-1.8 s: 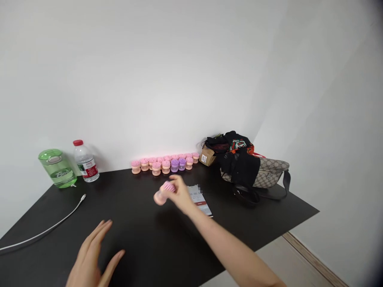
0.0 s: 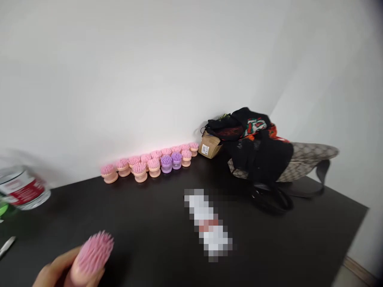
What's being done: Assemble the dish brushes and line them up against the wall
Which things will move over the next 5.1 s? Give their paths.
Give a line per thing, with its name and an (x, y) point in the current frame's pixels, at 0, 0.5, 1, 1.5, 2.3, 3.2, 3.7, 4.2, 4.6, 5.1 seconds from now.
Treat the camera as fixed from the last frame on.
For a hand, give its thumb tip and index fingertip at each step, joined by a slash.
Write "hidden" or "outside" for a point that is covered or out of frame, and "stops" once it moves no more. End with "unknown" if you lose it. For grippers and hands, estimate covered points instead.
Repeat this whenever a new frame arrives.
pink bristle brush head: hidden hidden (125, 268) (120, 284) (143, 241) hidden hidden outside stops
clear plastic brush ring: hidden hidden outside outside (91, 277) outside outside (85, 274) (99, 273) (95, 271)
peach brush cap: hidden hidden hidden outside (85, 277) outside outside (143, 261) (148, 247) (143, 261)

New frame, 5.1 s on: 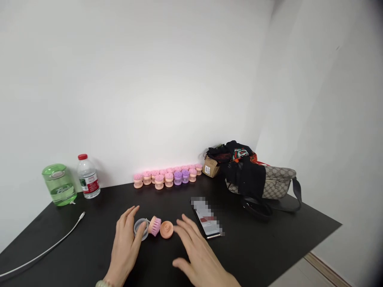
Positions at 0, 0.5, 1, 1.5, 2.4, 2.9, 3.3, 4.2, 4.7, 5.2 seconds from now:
clear plastic brush ring: (141, 229) (141, 229) (141, 229) (141, 229) (70, 248) (67, 251) stops
pink bristle brush head: (193, 172) (193, 172) (193, 172) (192, 176) (154, 224) (140, 229) (145, 234) (143, 237) (142, 237) (153, 224)
clear plastic brush ring: hidden hidden hidden hidden (150, 231) (143, 235) (138, 239) (134, 243) (133, 244) (113, 236)
peach brush cap: (193, 179) (193, 179) (192, 182) (192, 184) (147, 236) hidden hidden hidden (127, 249) (117, 246)
left hand: (142, 222)/(140, 208) (169, 248)/(174, 226) (161, 241)/(173, 228) (149, 225)/(151, 212) (114, 243)/(122, 234) (140, 246)/(136, 221) (141, 248)/(139, 236) (136, 249)/(134, 240) (139, 255)/(134, 244) (112, 245)/(120, 221)
right hand: (175, 264)/(168, 232) (205, 240)/(199, 222) (186, 178)/(187, 172) (189, 176)/(191, 172) (152, 227)/(151, 213) (136, 235)/(142, 217) (139, 240)/(141, 231) (138, 245)/(140, 224) (140, 248)/(139, 235) (148, 234)/(149, 219)

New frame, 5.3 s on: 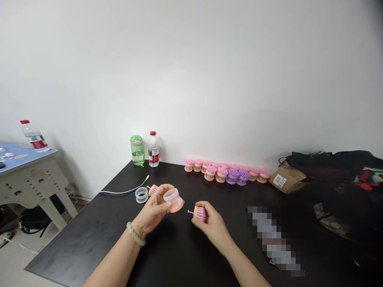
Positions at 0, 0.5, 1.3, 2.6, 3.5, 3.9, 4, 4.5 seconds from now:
pink bristle brush head: (200, 214) (181, 223) (181, 223) (181, 223) (169, 220) hidden hidden hidden
clear plastic brush ring: (171, 196) (179, 208) (171, 201) (160, 209) (152, 204) (149, 202) stops
peach brush cap: (177, 205) (187, 213) (199, 214) (181, 217) hidden hidden hidden hidden
purple bristle brush head: (244, 175) (244, 175) (244, 175) (244, 175) (244, 175) (244, 175) (244, 175) (230, 184)
purple brush cap: (242, 182) (242, 182) (242, 182) (242, 182) (242, 182) (242, 182) (242, 182) (225, 192)
left hand: (173, 204)/(175, 188) (186, 219)/(181, 200) (171, 191)/(168, 202) (158, 232)/(170, 198) (170, 242)/(178, 217) (164, 230)/(169, 218) (165, 231)/(170, 217) (176, 231)/(177, 207)
right hand: (195, 218)/(195, 207) (185, 224)/(189, 202) (200, 216)/(195, 207) (178, 239)/(176, 212) (201, 210)/(199, 196) (219, 188)/(221, 182) (221, 185)/(224, 179) (236, 172)/(240, 168)

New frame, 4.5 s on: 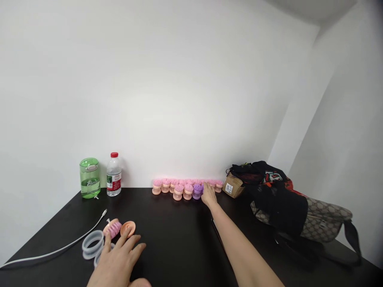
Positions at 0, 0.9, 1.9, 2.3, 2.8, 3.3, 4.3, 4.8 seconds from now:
purple bristle brush head: (199, 200) (171, 240) (180, 253) (181, 253) (185, 251) (187, 254) (188, 236) (188, 236)
clear plastic brush ring: hidden (161, 250) (155, 260) (156, 261) (157, 261) (155, 264) (149, 258) (154, 261)
purple brush cap: (194, 211) (155, 258) (149, 264) (151, 267) (153, 269) (149, 267) (163, 263) (166, 262)
left hand: (145, 283)/(145, 247) (167, 280)/(163, 238) (163, 271)/(156, 251) (162, 271)/(160, 253) (165, 272)/(162, 253) (163, 276)/(156, 257) (158, 272)/(153, 247) (159, 274)/(159, 248)
right hand: (200, 188)/(202, 183) (165, 246)/(166, 234) (156, 285)/(160, 238) (154, 286)/(158, 243) (153, 281)/(159, 240) outside/(158, 250) (159, 266)/(166, 233) outside/(158, 244)

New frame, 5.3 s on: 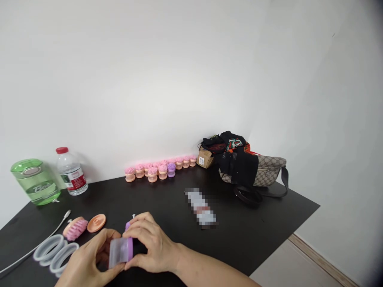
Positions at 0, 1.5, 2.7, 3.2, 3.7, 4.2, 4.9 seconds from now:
pink bristle brush head: hidden hidden hidden (45, 275) (55, 266) stops
clear plastic brush ring: (65, 258) (65, 258) (36, 263) (41, 258) stops
purple bristle brush head: (130, 224) (117, 231) (92, 226) (86, 226) (90, 223) stops
clear plastic brush ring: (118, 252) (110, 264) hidden hidden (73, 240) stops
purple brush cap: (129, 249) (128, 243) (103, 236) (97, 236) (94, 237) stops
purple bristle brush head: (171, 167) (171, 167) (171, 167) (171, 167) (157, 188) (131, 228) (128, 236)
purple brush cap: (171, 174) (171, 174) (171, 174) (160, 189) (143, 212) (115, 250) (108, 250)
left hand: (123, 261)/(121, 247) (116, 265)/(132, 236) (99, 243)/(105, 225) (108, 245)/(112, 230) (108, 247)/(116, 226) (127, 248)/(125, 224) (127, 246)/(123, 234)
right hand: (115, 274)/(121, 239) (126, 260)/(123, 227) (136, 244)/(131, 221) (161, 179)/(162, 167) (164, 172)/(168, 167) (119, 239)/(129, 218) (117, 261)/(118, 226)

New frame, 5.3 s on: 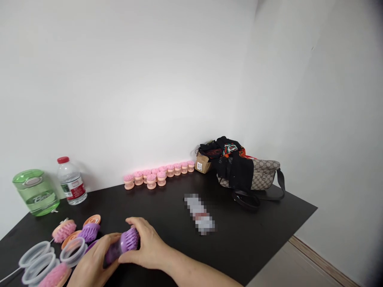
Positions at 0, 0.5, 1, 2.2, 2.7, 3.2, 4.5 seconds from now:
purple bristle brush head: (130, 240) (131, 240) (130, 239) (136, 233) hidden hidden hidden
clear plastic brush ring: (117, 249) (118, 249) (118, 249) (108, 241) (110, 250) (109, 252) (109, 249)
purple brush cap: (108, 256) (110, 259) (109, 259) (111, 257) (121, 249) (121, 254) (133, 238)
left hand: (125, 253)/(121, 241) (124, 257)/(121, 241) (125, 256)/(121, 242) (107, 249)/(109, 226) (114, 256)/(112, 237) (122, 254)/(115, 248) (108, 240)/(106, 249)
right hand: (121, 263)/(124, 225) (120, 261)/(124, 236) (119, 261)/(123, 234) (130, 250)/(131, 223) (107, 283)/(118, 233) (108, 276)/(115, 242) (134, 247)/(127, 231)

